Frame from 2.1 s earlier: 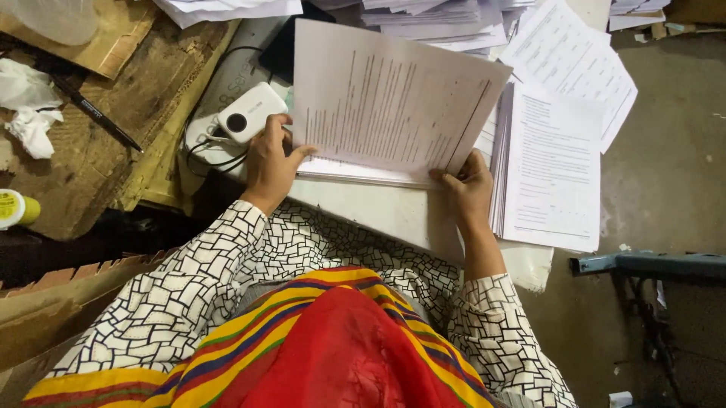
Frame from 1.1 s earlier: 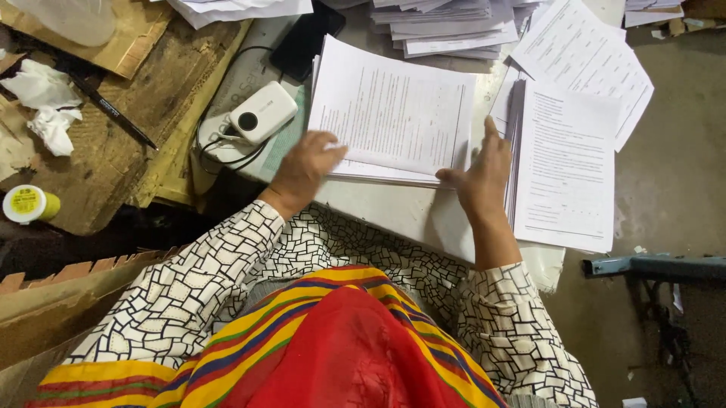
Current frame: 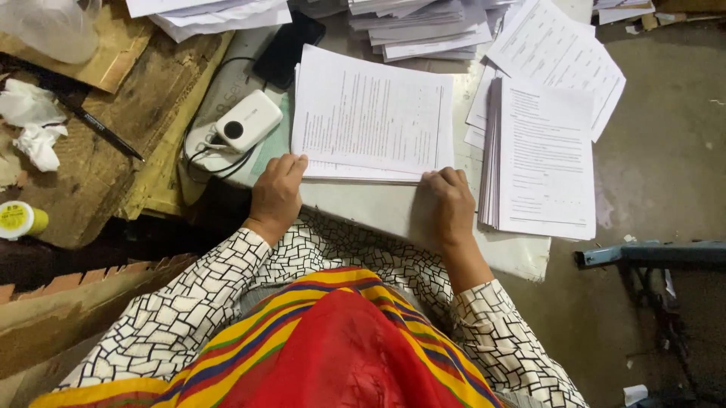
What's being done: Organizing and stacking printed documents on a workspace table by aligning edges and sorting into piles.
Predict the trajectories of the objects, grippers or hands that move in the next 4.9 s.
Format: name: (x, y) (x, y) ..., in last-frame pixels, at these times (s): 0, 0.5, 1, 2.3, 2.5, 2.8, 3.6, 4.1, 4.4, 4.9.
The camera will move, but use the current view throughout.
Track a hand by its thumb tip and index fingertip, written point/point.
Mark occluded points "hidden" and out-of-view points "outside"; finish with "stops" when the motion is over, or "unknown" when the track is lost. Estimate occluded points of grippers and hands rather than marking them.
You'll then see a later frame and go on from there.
folded printed sheet: (373, 113) (377, 115) (382, 120) (378, 126) stops
folded printed sheet: (547, 158) (547, 158) (547, 158) (547, 158) (547, 158) (547, 158) (547, 158) (537, 162) (541, 161) (574, 138)
left hand: (293, 175)/(306, 161) (299, 156)/(298, 156) (309, 154)/(306, 144) (353, 189)/(362, 180) (347, 189)/(358, 178) (316, 190)/(332, 180) (330, 194)/(345, 169) (386, 222)/(387, 179) (385, 219)/(387, 180) (387, 202)/(386, 170)
right hand: (430, 183)/(426, 185) (445, 184)/(439, 181) (448, 184)/(440, 178) (378, 187)/(373, 183) (371, 184)/(366, 183) (396, 185)/(392, 186) (444, 187)/(440, 190) (555, 200)/(594, 195) (572, 216)/(598, 220) (640, 221)/(656, 214)

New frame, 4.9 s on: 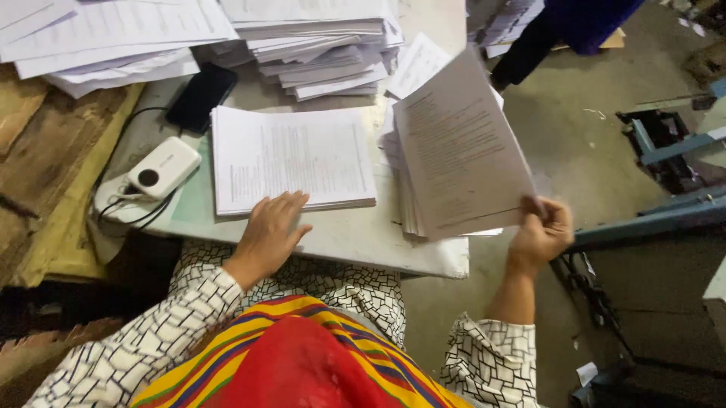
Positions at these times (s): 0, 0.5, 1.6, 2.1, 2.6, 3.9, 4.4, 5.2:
folded printed sheet: (465, 150) (451, 163) (444, 200) (444, 194) (446, 202) (460, 154) (409, 63) (291, 185)
left hand: (314, 227)/(310, 197) (357, 152)/(355, 126) (392, 164)/(388, 157) (384, 168)/(388, 144) (390, 170)/(392, 157) (370, 139)/(369, 138) (273, 70)/(267, 75) (241, 208)/(249, 192)
right hand: (525, 209)/(533, 201) (520, 205)/(530, 206) (505, 223)/(511, 226) (498, 225)/(506, 226) (503, 226)/(510, 229) (502, 207)/(526, 207) (445, 148)/(461, 147) (354, 184)/(334, 178)

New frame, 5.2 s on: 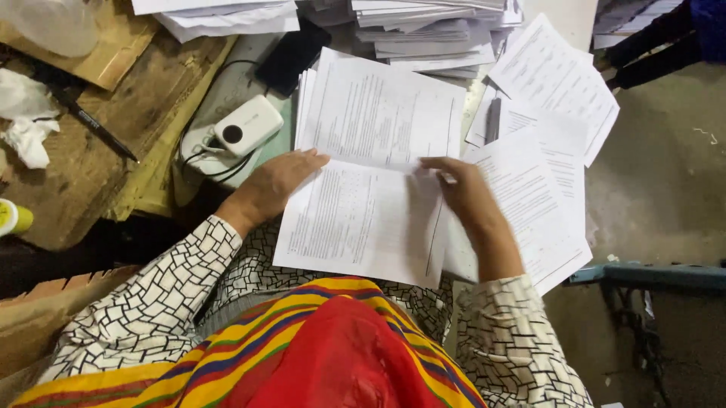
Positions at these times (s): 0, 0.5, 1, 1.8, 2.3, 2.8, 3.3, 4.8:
folded printed sheet: (372, 167) (374, 168) (375, 167) (389, 136) (393, 114) (392, 117) (389, 119) (388, 121)
left hand: (317, 179)/(327, 164) (310, 186)/(327, 168) (314, 171)/(315, 166) (329, 154)/(306, 148) (322, 155)/(297, 125) (319, 154)/(307, 127) (337, 175)/(344, 171) (309, 161)/(311, 171)
right hand: (437, 177)/(416, 166) (389, 202)/(381, 178) (458, 214)/(435, 191) (452, 173)/(462, 172) (441, 175)/(469, 161) (441, 175)/(466, 161) (395, 190)/(394, 178) (441, 191)/(439, 190)

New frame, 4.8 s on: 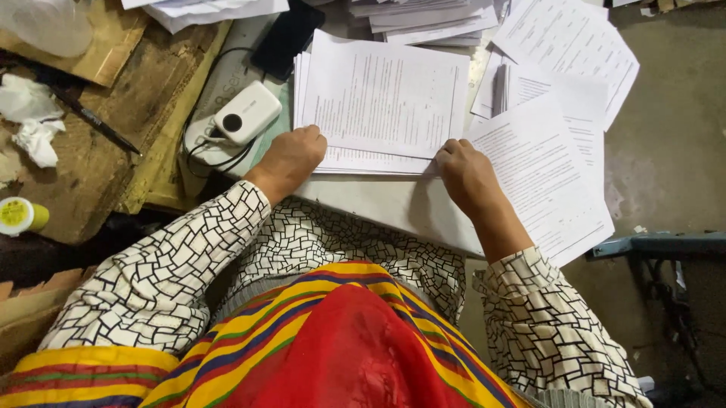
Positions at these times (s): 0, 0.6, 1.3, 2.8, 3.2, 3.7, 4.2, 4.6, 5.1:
folded printed sheet: (386, 97) (378, 111) (380, 116) (385, 128) stops
left hand: (308, 144)/(311, 155) (322, 159)/(322, 164) (342, 179)/(352, 171) (326, 212)/(326, 167) (369, 207)/(339, 168) (363, 226)/(340, 156) (328, 216)/(329, 156) (352, 217)/(328, 155) (372, 197)/(364, 161)
right hand: (446, 166)/(443, 165) (438, 171)/(439, 174) (421, 177)/(417, 171) (331, 210)/(360, 160) (385, 203)/(429, 160) (396, 197)/(427, 159) (408, 201)/(441, 168) (557, 232)/(586, 236) (570, 246)/(597, 249)

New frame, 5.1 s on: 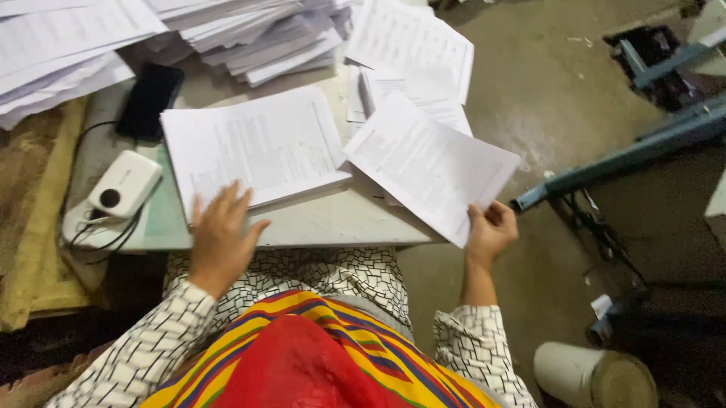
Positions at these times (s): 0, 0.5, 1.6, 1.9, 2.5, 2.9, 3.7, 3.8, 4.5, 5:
folded printed sheet: (431, 168) (441, 160) (262, 84) (260, 124) (256, 176) (260, 175) (246, 122) (247, 122) (248, 125) (245, 130)
left hand: (273, 222)/(254, 191) (335, 176)/(326, 145) (159, 136)/(150, 148) (157, 165)/(150, 175) (188, 213)/(191, 204) (192, 203)/(194, 197) (198, 187)/(158, 172) (198, 188)/(161, 170) (274, 205)/(281, 175) (274, 207)/(281, 178)
right hand: (469, 206)/(490, 201) (492, 204)/(513, 213) (335, 131)/(354, 100) (320, 152)/(326, 133) (324, 174)/(323, 169) (322, 170)/(325, 163) (314, 168)/(322, 142) (313, 168)/(321, 141) (313, 168)/(323, 146) (326, 162)/(333, 133)

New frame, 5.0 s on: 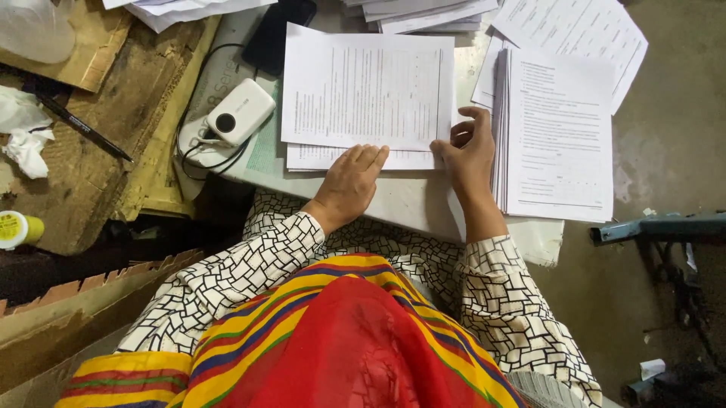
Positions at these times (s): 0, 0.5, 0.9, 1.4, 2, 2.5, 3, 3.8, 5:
folded printed sheet: (368, 90) (368, 93) (368, 90) (367, 91) (372, 93) (376, 105) (374, 114) stops
left hand: (371, 177)/(388, 149) (366, 175)/(378, 150) (317, 170)/(315, 152) (316, 168)/(312, 150) (298, 139)/(292, 142) (298, 133)/(292, 119) (296, 152)/(293, 143) (361, 191)/(372, 157) (309, 215)/(315, 160)
right hand: (439, 145)/(459, 116) (398, 168)/(396, 157) (396, 161)/(393, 165) (370, 158)/(367, 167) (440, 160)/(435, 166) (434, 157)/(431, 152) (434, 160)/(428, 151) (362, 194)/(367, 155) (328, 223)/(345, 166)

